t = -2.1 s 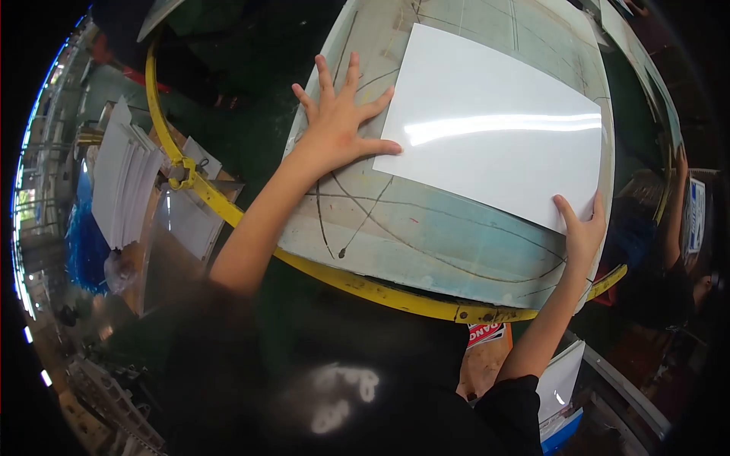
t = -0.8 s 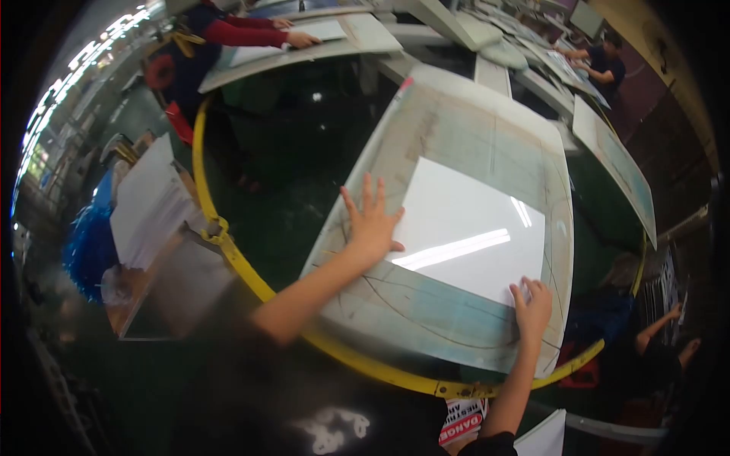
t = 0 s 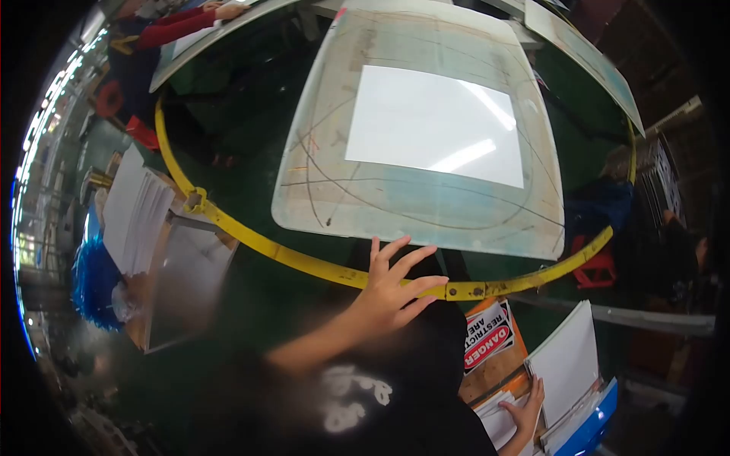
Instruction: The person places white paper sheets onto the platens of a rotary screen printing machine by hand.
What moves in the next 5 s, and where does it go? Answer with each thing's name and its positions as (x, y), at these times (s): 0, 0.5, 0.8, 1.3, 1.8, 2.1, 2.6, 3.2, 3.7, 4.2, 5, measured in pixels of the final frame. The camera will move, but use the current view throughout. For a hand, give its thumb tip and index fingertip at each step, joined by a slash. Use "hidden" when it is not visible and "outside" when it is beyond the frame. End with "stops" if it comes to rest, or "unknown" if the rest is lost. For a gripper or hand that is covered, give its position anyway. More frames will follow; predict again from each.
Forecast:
white paper sheet: hidden hidden hidden hidden hidden hidden hidden hidden (564, 345) (569, 314) (612, 316)
left hand: (428, 297)/(441, 281) (429, 293)/(443, 279) (431, 286)/(442, 271) (431, 285)/(442, 269) (422, 289)/(430, 273) (420, 291)/(428, 275) (407, 284)/(413, 266) (402, 275)/(409, 255) (413, 244)/(422, 219) (388, 157)/(382, 132) (543, 315)/(558, 266)
right hand: (500, 408)/(539, 377) (511, 420)/(551, 393) (517, 418)/(550, 397) (524, 417)/(554, 405) (556, 400)/(571, 395) (578, 385)/(581, 385) (595, 363)/(574, 375) (585, 358)/(572, 362) (577, 321)/(565, 339) (583, 269)/(576, 292) (640, 245)/(644, 228)

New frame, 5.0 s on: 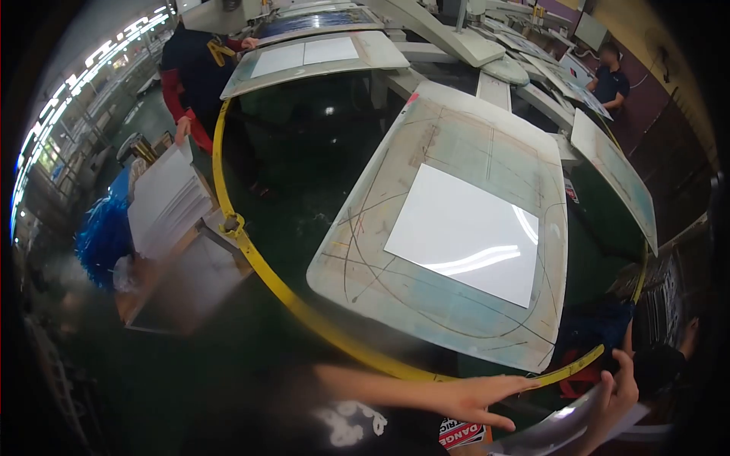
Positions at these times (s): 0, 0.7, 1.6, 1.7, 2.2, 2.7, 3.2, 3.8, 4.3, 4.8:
white paper sheet: (570, 424) (559, 402) (501, 337) (503, 321) (472, 230) (460, 224) (456, 226) (456, 227) (464, 230) (472, 232)
left hand: (512, 416)/(534, 381) (465, 400)/(469, 395) (424, 331)/(424, 304) (420, 320)/(422, 292) (407, 244)/(408, 197) (403, 244)/(406, 195) (400, 245)/(403, 196) (400, 244)/(404, 204) (401, 243)/(405, 204) (397, 241)/(400, 213)
right hand: (607, 372)/(617, 357) outside (536, 403)/(562, 393) (537, 392)/(566, 380) (525, 292)/(557, 278) (517, 280)/(548, 268) (511, 280)/(543, 268) (507, 279)/(541, 266) (507, 281)/(539, 270) (506, 282)/(519, 271)

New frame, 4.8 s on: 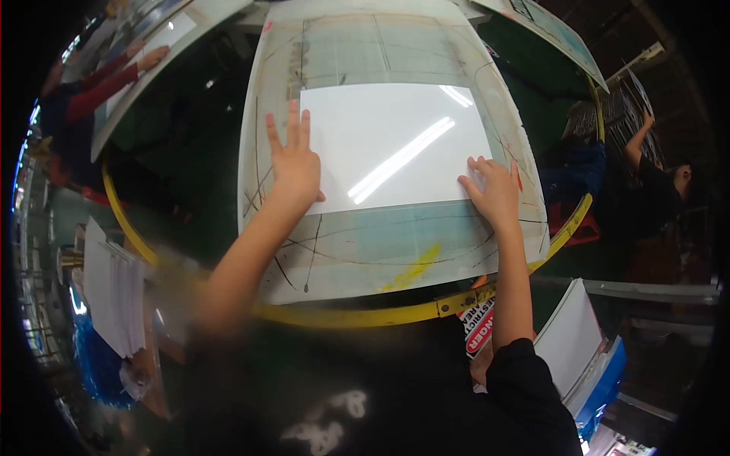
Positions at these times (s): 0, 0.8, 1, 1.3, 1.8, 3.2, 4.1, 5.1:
white paper sheet: (394, 144) (440, 161) stops
white paper sheet: hidden hidden hidden hidden (522, 411) (436, 172) (372, 146) (362, 153)
left hand: (311, 197)/(298, 165) (383, 335)/(390, 325) (426, 320)/(442, 313) (473, 349)/(491, 349) (474, 362)/(491, 360) (349, 208)/(330, 176) (318, 194)/(296, 131) (319, 192)/(295, 132)
right hand: (463, 180)/(473, 161) (533, 383)/(551, 357) (529, 396)/(556, 369) (530, 393)/(552, 379) (554, 384)/(561, 380) (529, 226)/(551, 212) (472, 173)/(500, 168) (469, 176)/(498, 172)

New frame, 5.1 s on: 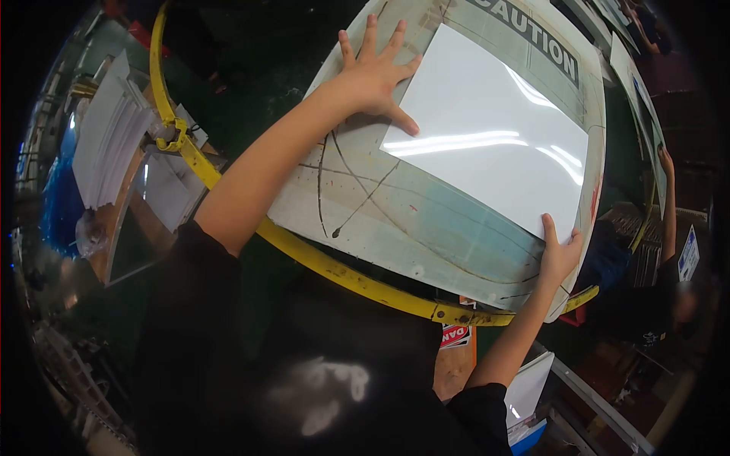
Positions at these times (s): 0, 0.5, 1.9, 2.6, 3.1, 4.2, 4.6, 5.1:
white paper sheet: (493, 131) (500, 131) (538, 179) (538, 179) (538, 179) hidden hidden hidden
bunch of white paper sheets: hidden hidden (516, 397) (516, 397) (520, 396) (488, 410) (459, 436) (445, 436)
left hand: (407, 136)/(417, 59) (408, 133)/(419, 67) (428, 370)/(460, 346) (443, 388)/(460, 381) (445, 413)/(462, 403) (472, 423)/(478, 403) (457, 431)/(448, 422) (436, 420)/(427, 424)
right hand: (547, 215)/(568, 228) (545, 216)/(566, 227) (452, 437)/(479, 429) (476, 432)/(480, 432) (531, 429)/(515, 431) (533, 427)/(535, 429) (499, 451)/outside (495, 451)/(493, 452)

